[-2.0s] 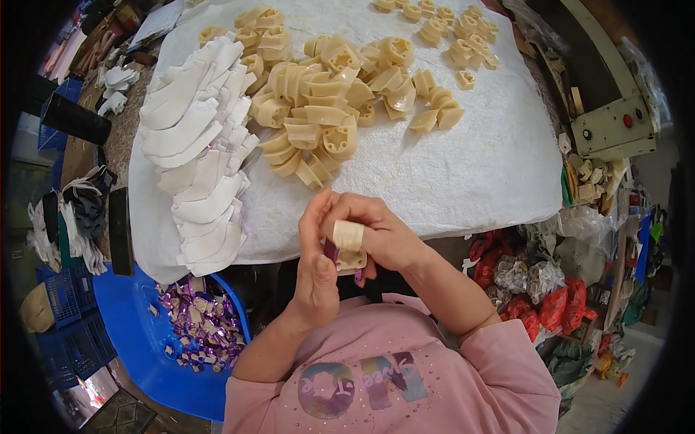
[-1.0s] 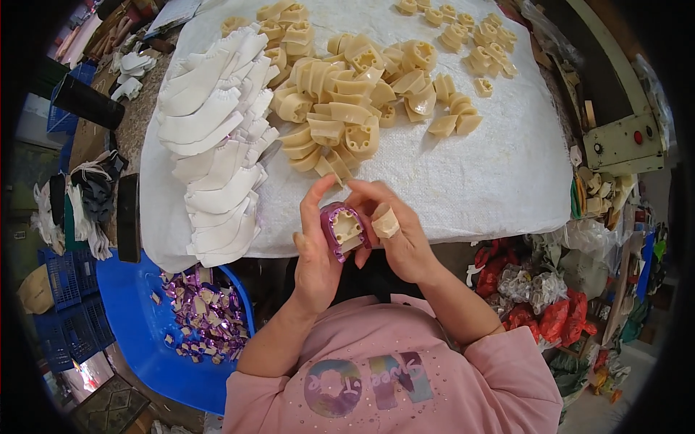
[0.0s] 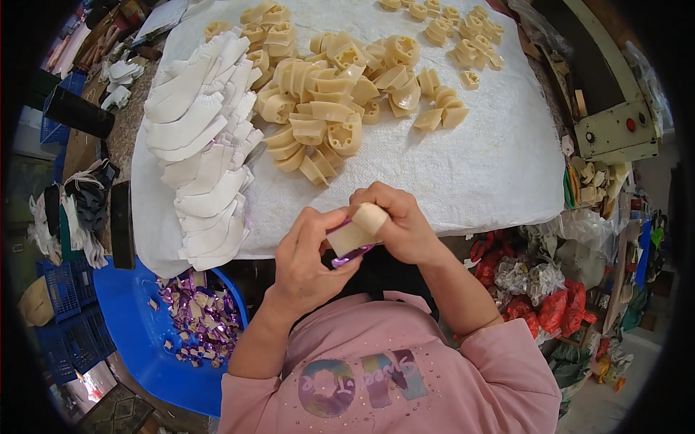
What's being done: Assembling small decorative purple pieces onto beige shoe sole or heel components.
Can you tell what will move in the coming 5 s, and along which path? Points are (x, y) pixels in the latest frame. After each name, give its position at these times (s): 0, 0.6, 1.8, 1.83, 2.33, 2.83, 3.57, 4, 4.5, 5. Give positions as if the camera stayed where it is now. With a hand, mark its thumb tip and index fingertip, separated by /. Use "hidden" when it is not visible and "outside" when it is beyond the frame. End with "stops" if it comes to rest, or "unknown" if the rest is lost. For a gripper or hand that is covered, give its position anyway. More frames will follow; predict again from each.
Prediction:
purple-wrapped beige heel: (350, 239) (344, 232) (289, 225) (278, 226) (175, 313) hidden hidden hidden hidden hidden
beige plastic heel: (428, 119) (428, 119) (428, 119) (428, 119) (428, 119) (428, 119) (425, 120) (418, 143) (403, 170) (347, 242)
white-backed metallic purple strip: hidden hidden hidden hidden hidden (211, 228) (303, 207) (305, 200) (298, 210) (311, 223)
left hand: (351, 247)/(345, 212) (361, 233)/(329, 218) (267, 219)/(311, 224) (261, 221)/(305, 224) (180, 312)/(159, 310) (229, 247)/(211, 224) (289, 205)/(311, 180) (296, 203)/(316, 180) (288, 212)/(308, 190) (305, 234)/(335, 205)
right hand: (358, 215)/(352, 218) (363, 212)/(341, 206) (334, 212)/(314, 202) (331, 210)/(313, 197) (246, 211)/(226, 196) (226, 209)/(222, 202) (407, 151)/(415, 137) (430, 155)/(433, 148) (412, 186)/(406, 157) (359, 234)/(360, 228)

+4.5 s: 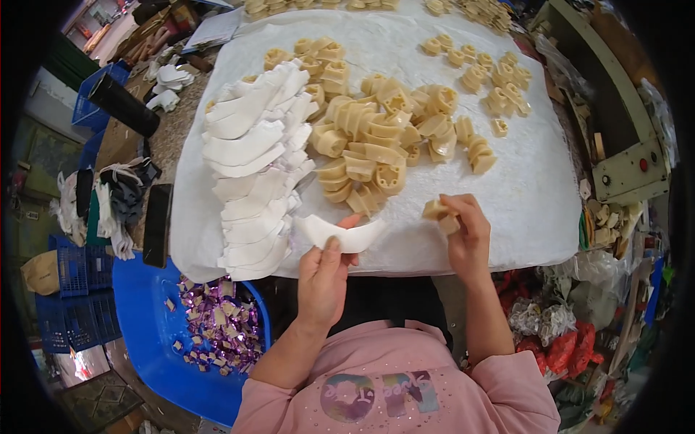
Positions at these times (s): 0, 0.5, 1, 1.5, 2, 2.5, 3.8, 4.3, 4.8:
beige plastic heel: (437, 210) (389, 270) (383, 270) (374, 257) (384, 251) (377, 278) (391, 273) (395, 285) (391, 271)
white-backed metallic purple strip: (342, 238) (357, 251) (351, 257) (359, 255) (378, 243) hidden (393, 263) (404, 290) (396, 267)
left hand: (334, 238)/(352, 221) (351, 260)/(378, 237) (353, 266)/(376, 245) (351, 258)/(358, 251) (366, 267)/(371, 253) (383, 272)/(370, 272) (379, 288)/(380, 286) (379, 289)/(378, 288) (381, 278)/(376, 275)
right hand: (444, 225)/(441, 200) (397, 265)/(403, 259) (393, 266)/(393, 259) (393, 274)/(387, 268) (393, 264)/(391, 259) (385, 288)/(383, 280) (411, 272)/(391, 264) (401, 283)/(390, 254) (401, 257)/(392, 225)

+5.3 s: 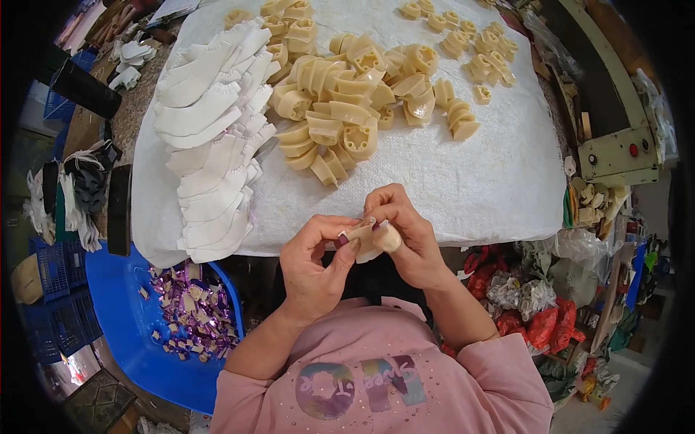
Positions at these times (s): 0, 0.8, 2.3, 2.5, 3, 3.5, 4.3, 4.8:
beige plastic heel: (364, 241) (371, 232) (348, 236) (352, 240) (353, 243) (352, 240) (342, 240) (351, 243)
white-backed metallic purple strip: (358, 230) (354, 237) (333, 228) (340, 228) (339, 234) (335, 229) (338, 224) (347, 259)
left hand: (357, 242)/(351, 234) (352, 257)/(353, 214) (329, 235)/(335, 192) (346, 250)/(344, 200) (354, 259)/(347, 203) (350, 254)/(335, 191) (353, 252)/(338, 210) (358, 253)/(352, 219)
right hand: (369, 242)/(368, 229) (370, 251)/(371, 201) (361, 239)/(342, 210) (364, 219)/(337, 217) (362, 224)/(347, 227) (366, 229)/(339, 215) (370, 219)/(355, 215) (362, 218)/(359, 222)

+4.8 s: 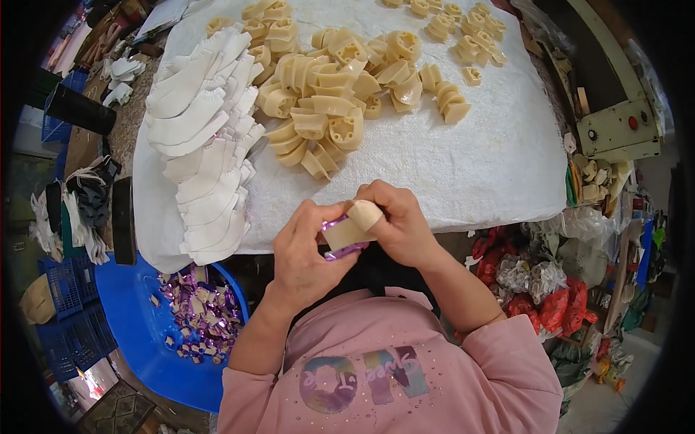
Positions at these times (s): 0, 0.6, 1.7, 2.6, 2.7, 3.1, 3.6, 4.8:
beige plastic heel: (345, 234) (342, 230) (287, 240) hidden hidden hidden hidden hidden
white-backed metallic purple strip: (343, 251) (349, 210) (287, 234) hidden hidden hidden hidden hidden
beige plastic heel: (456, 113) (456, 113) (456, 113) (456, 113) (456, 113) (456, 113) hidden (401, 147)
white-backed metallic purple strip: hidden hidden hidden hidden hidden (195, 197) (312, 174) (309, 203)
nested beige plastic heels: (448, 95) (448, 95) (448, 95) (448, 95) (448, 95) (448, 95) hidden (386, 139)
left hand: (355, 244)/(344, 210) (362, 229)/(333, 215) (290, 251)/(283, 245) (189, 216)/(179, 204) (196, 208)/(187, 199) (197, 206)/(193, 205) (184, 210)/(168, 202) (290, 212)/(314, 187)
right hand: (354, 208)/(353, 212) (362, 207)/(343, 208) (298, 253)/(296, 223) (196, 200)/(190, 200) (188, 199)/(185, 198) (209, 196)/(201, 202) (330, 130)/(334, 119) (394, 166)/(403, 129)

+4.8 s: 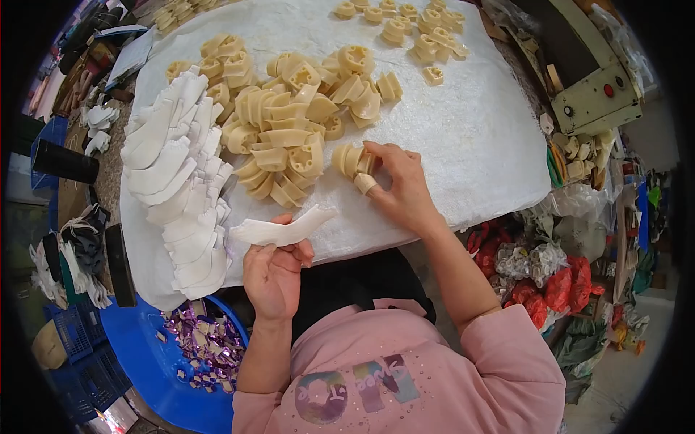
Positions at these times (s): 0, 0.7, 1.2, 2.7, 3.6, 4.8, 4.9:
beige plastic heel: (368, 163) (386, 195) (331, 252) (307, 240) (321, 271) (329, 258) (328, 259)
white-backed metallic purple strip: (285, 231) (293, 229) (289, 247) (299, 239) (317, 271) (330, 250) (328, 251)
left hand: (267, 242)/(287, 215) (274, 242)/(294, 214) (289, 262)/(307, 225) (297, 256)/(293, 233) (325, 265)/(316, 267) (317, 273)/(316, 270) (317, 274)/(314, 272)
right hand: (365, 182)/(368, 144) (398, 205)/(385, 181) (336, 248)/(333, 237) (333, 253)/(321, 249) (337, 275)/(326, 272) (342, 261)/(329, 253) (343, 256)/(329, 248)

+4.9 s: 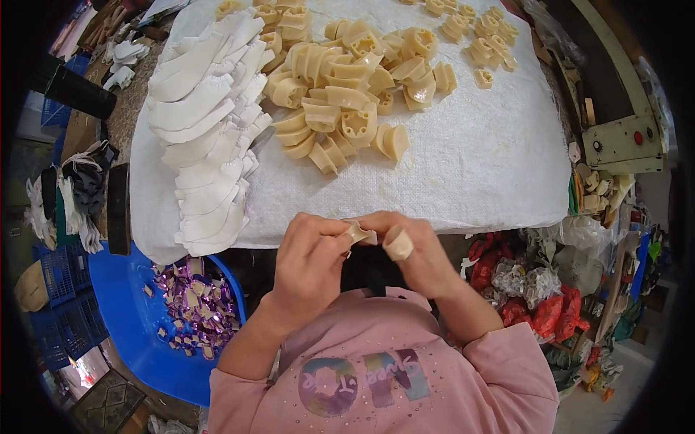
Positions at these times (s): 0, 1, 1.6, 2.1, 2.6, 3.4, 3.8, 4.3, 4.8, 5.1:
beige plastic heel: (359, 234) (359, 231) (363, 228) (353, 238) (346, 246) (347, 240) (352, 226) (350, 231) (356, 227) (349, 232)
white-backed metallic purple strip: (361, 226) (336, 226) (347, 235) (344, 223) (341, 235) (332, 233) (348, 209) (349, 250) (364, 207) (348, 208)
left hand: (343, 248)/(344, 245) (351, 232)/(345, 223) (360, 252)/(355, 240) (341, 235)/(342, 192) (336, 246)/(336, 197) (346, 287)/(303, 182) (363, 245)/(337, 197) (354, 242)/(349, 209) (369, 233)/(343, 216) (365, 230)/(333, 221)
right hand: (375, 234)/(360, 223) (365, 225)/(363, 212) (368, 241)/(356, 189) (354, 238)/(348, 210) (343, 243)/(325, 232) (417, 205)/(333, 198) (372, 220)/(356, 205) (360, 214)/(355, 217) (375, 208)/(346, 204) (363, 214)/(339, 203)

